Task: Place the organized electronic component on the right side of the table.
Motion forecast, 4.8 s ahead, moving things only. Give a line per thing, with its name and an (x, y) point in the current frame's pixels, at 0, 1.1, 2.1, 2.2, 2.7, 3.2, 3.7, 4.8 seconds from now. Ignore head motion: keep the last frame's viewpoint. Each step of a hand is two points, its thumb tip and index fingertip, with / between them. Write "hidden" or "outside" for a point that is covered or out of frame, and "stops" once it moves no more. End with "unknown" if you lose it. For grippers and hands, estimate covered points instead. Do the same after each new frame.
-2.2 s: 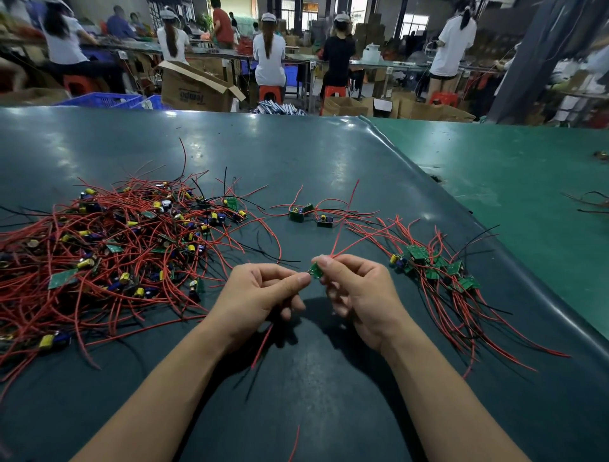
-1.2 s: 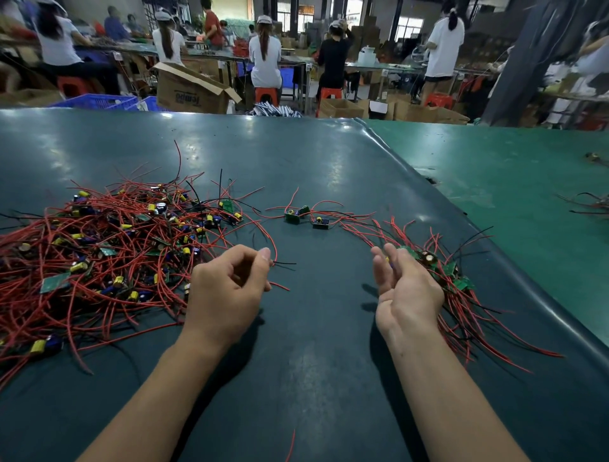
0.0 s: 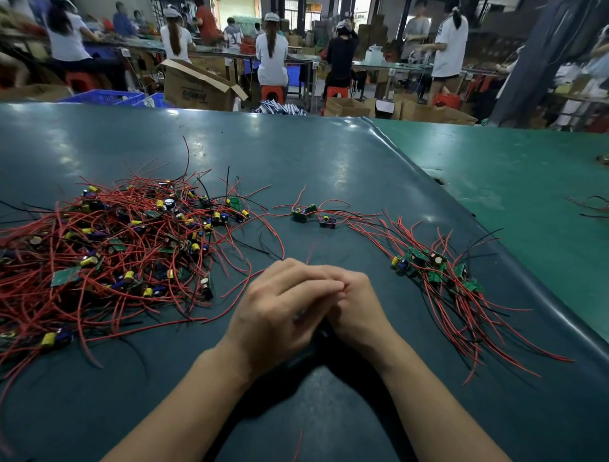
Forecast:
small circuit board with red wires: hidden (326, 273) (320, 277) (319, 275) (313, 266) (298, 259) (281, 246) (301, 265)
left hand: (334, 287)/(337, 276) (325, 299)/(333, 271) (314, 274)/(320, 264) (313, 272)/(317, 267) (308, 269)/(310, 264) (292, 259)/(296, 262) (276, 245)/(276, 247) (297, 264)/(297, 269)
right hand: (308, 293)/(294, 278) (361, 234)/(365, 265) (318, 264)/(324, 268) (319, 263)/(325, 268) (341, 247)/(348, 255) (365, 241)/(382, 253) (336, 257)/(330, 253) (361, 246)/(358, 249)

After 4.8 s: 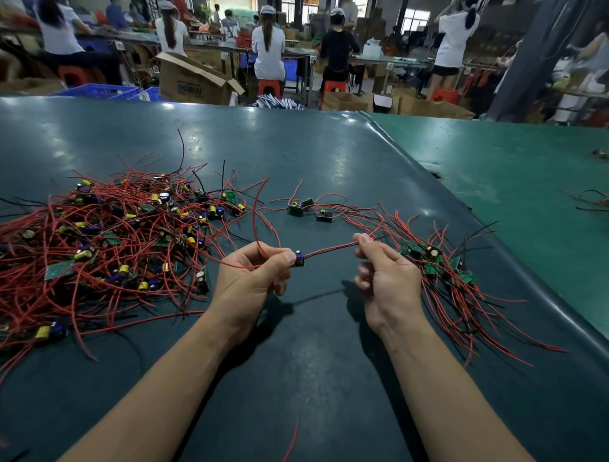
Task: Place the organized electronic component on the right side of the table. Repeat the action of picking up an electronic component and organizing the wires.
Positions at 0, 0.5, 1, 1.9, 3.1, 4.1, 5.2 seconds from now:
small circuit board with red wires: (297, 258) (299, 267) (300, 268) (294, 261) (309, 278) (309, 310) (307, 305)
left hand: (293, 257)/(293, 261) (295, 264)/(291, 269) (293, 264)/(290, 269) (288, 259)/(285, 263) (322, 288)/(315, 289) (329, 296)/(307, 305) (321, 293)/(304, 304)
right hand: (357, 239)/(354, 242) (356, 244)/(354, 237) (361, 244)/(360, 239) (372, 241)/(366, 243) (312, 259)/(306, 264) (336, 246)/(326, 253) (362, 238)/(360, 230)

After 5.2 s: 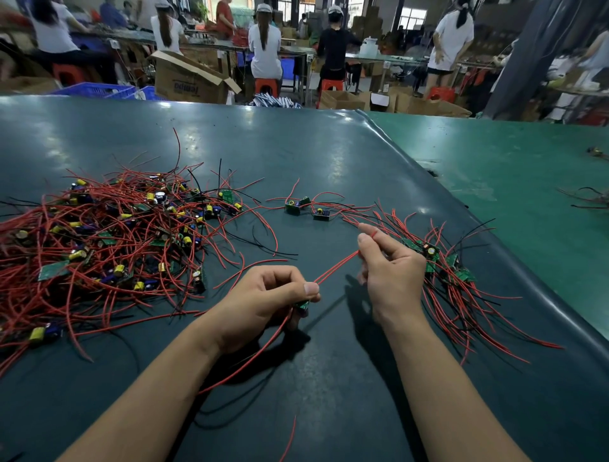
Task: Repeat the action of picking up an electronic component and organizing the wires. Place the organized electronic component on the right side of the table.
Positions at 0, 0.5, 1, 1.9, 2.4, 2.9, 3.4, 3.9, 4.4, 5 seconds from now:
small circuit board with red wires: (304, 304) (306, 272) (322, 255) (397, 242) stops
small circuit board with red wires: hidden hidden hidden hidden hidden hidden (319, 256) (297, 259) (293, 258) (287, 256)
left hand: (317, 291)/(301, 302) (300, 258)/(318, 260) (279, 264)/(292, 253) (198, 238)/(194, 226) (218, 259)/(200, 262) (276, 243)/(282, 223) (307, 260)/(292, 257) (299, 271)/(295, 260) (294, 269)/(286, 258) (288, 265)/(282, 260)
right hand: (359, 236)/(357, 228) (290, 284)/(289, 296) (311, 257)/(317, 268) (384, 240)/(373, 241) (365, 240)/(355, 245) (307, 244)/(295, 249) (323, 246)/(320, 246) (315, 250)/(307, 252) (317, 251)/(305, 257) (357, 235)/(347, 243)

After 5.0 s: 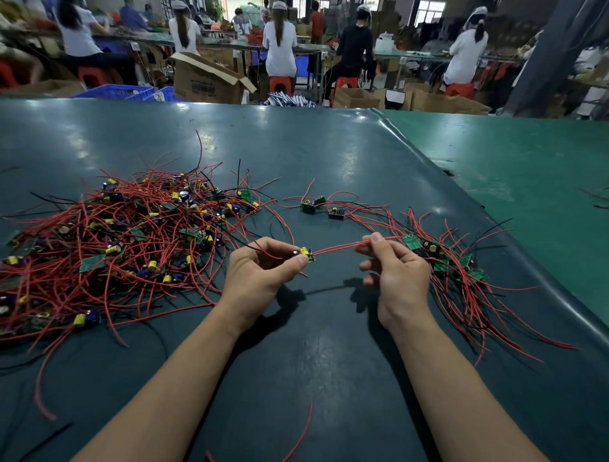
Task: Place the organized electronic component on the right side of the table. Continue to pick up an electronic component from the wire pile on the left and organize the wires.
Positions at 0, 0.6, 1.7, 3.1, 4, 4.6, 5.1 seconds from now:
small circuit board with red wires: (304, 253) (303, 249) (311, 253) (323, 248) (418, 243) stops
left hand: (305, 262)/(299, 257) (302, 254)/(299, 249) (310, 259)/(306, 253) (248, 221)/(270, 233) (204, 245)/(182, 232) (188, 228)/(169, 201) (307, 243)/(319, 242)
right hand: (372, 234)/(362, 242) (389, 234)/(375, 240) (347, 237)/(342, 241) (325, 252)/(328, 238) (387, 233)/(374, 245) (358, 237)/(348, 255) (324, 251)/(306, 252)

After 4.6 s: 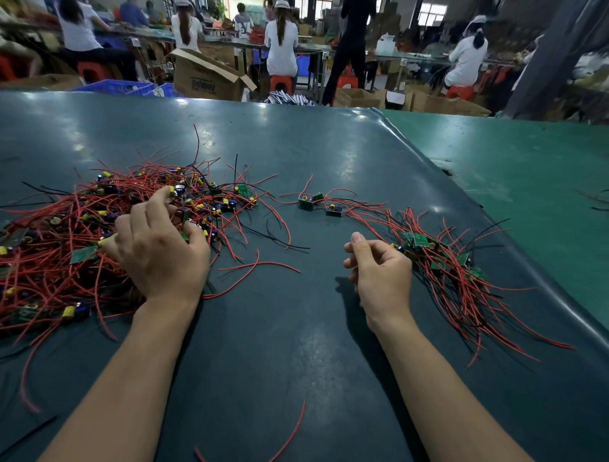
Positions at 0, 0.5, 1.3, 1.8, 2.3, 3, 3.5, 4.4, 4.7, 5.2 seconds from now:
small circuit board with red wires: hidden hidden (310, 258) (315, 259) (297, 239) (309, 249) (319, 237) (305, 247) (287, 236) (269, 225)
left hand: (183, 221)/(164, 193) (303, 237)/(316, 236) (306, 246)/(306, 258) (309, 257)/(306, 256) (288, 239)/(288, 240) (305, 257)/(306, 252) (268, 224)/(279, 231) (302, 239)/(307, 258) (285, 227)/(290, 242) (266, 218)/(274, 229)
right hand: (355, 233)/(345, 251) (321, 245)/(302, 247) (314, 253)/(319, 256) (321, 248)/(328, 249) (370, 230)/(372, 236) (312, 252)/(307, 247) (335, 237)/(327, 238) (320, 242)/(314, 243) (368, 227)/(362, 232) (348, 237)/(347, 237)

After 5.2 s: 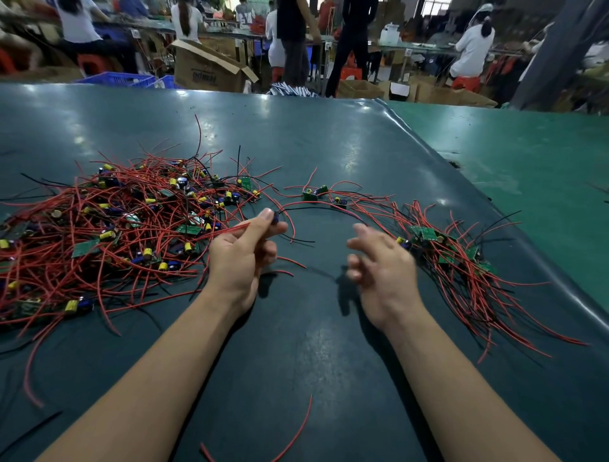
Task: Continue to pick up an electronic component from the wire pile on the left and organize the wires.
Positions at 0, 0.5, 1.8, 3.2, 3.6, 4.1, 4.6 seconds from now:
small circuit board with red wires: (273, 218) (312, 248) (427, 235) stops
small circuit board with red wires: hidden hidden hidden (343, 241) (319, 245) (315, 248) (328, 237)
left hand: (269, 211)/(278, 223) (303, 227)/(310, 264) (224, 236)/(191, 223) (315, 236)/(315, 274) (304, 236)/(305, 233) (307, 239)/(316, 236) (312, 236)/(321, 253)
right hand: (354, 231)/(353, 231) (304, 260)/(307, 246) (401, 216)/(373, 232) (351, 225)/(344, 230) (326, 242)/(325, 237) (309, 256)/(310, 242) (341, 229)/(328, 231)

